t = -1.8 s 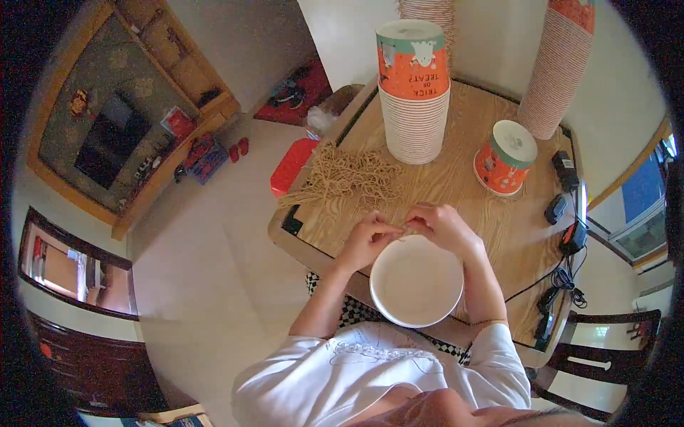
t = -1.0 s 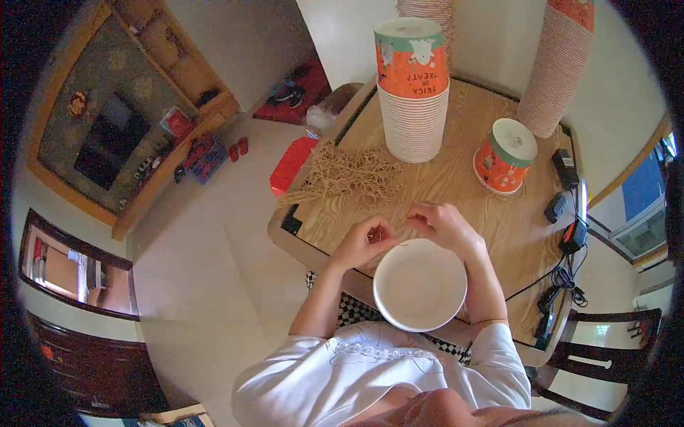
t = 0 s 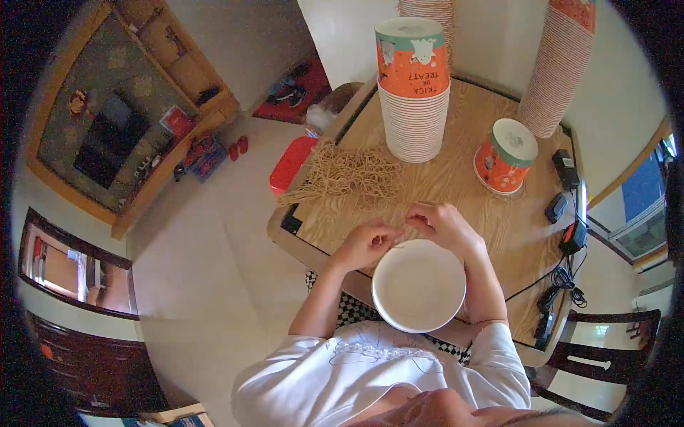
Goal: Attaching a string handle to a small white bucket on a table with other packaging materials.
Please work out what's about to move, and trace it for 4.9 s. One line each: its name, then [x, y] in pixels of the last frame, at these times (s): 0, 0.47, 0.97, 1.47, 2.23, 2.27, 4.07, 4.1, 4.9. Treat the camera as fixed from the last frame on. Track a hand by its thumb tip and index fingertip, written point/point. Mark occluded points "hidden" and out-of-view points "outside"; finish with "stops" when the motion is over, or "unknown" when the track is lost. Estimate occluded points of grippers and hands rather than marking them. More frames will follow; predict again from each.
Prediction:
left hand: [396, 245]/[399, 237] [391, 241]/[392, 236] [396, 240]/[404, 231] [398, 239]/[398, 234] [398, 238]/[397, 233] [398, 238]/[397, 233] [394, 222]/[396, 224] [393, 223]/[397, 224] [399, 227]/[401, 223]

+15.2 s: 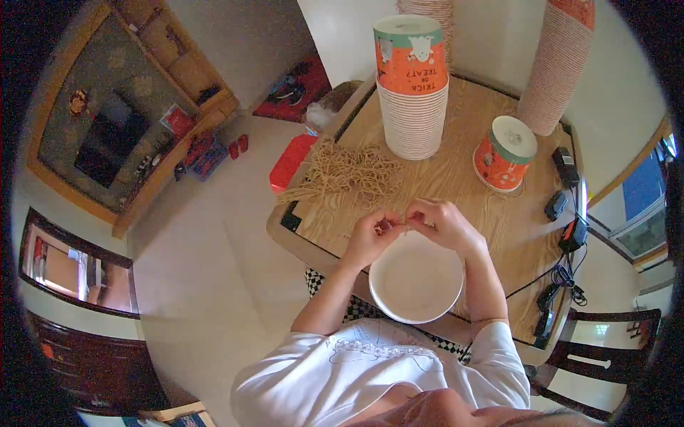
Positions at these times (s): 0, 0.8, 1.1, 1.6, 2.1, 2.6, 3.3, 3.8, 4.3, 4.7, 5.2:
left hand: [404, 230]/[399, 225] [404, 228]/[401, 225] [404, 228]/[400, 225] [399, 226]/[400, 223] [401, 226]/[400, 223] [391, 214]/[392, 209] [401, 217]/[401, 213] [401, 218]/[400, 216] [394, 214]/[393, 216] [398, 230]/[401, 224] [395, 219]/[395, 219]
right hand: [413, 224]/[415, 217] [414, 228]/[414, 221] [415, 227]/[414, 220] [415, 227]/[415, 219] [412, 226]/[412, 216] [418, 213]/[416, 206] [411, 215]/[408, 205] [415, 208]/[414, 208] [415, 212]/[414, 206] [413, 217]/[411, 212] [413, 220]/[414, 214]

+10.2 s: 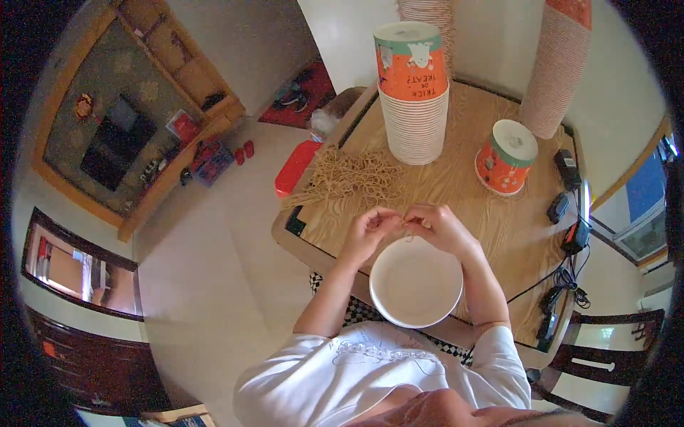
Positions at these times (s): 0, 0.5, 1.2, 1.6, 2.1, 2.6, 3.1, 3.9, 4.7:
left hand: [396, 222]/[397, 216] [387, 216]/[386, 217] [392, 223]/[392, 222] [398, 216]/[400, 219] [396, 218]/[397, 220] [402, 248]/[404, 239] [396, 236]/[396, 234] stops
right hand: [409, 229]/[408, 223] [410, 225]/[408, 220] [412, 222]/[410, 217] [404, 220]/[399, 213] [407, 235]/[407, 231] [411, 245]/[410, 240] [411, 244]/[405, 238] [403, 242]/[400, 238] [407, 233]/[401, 225]

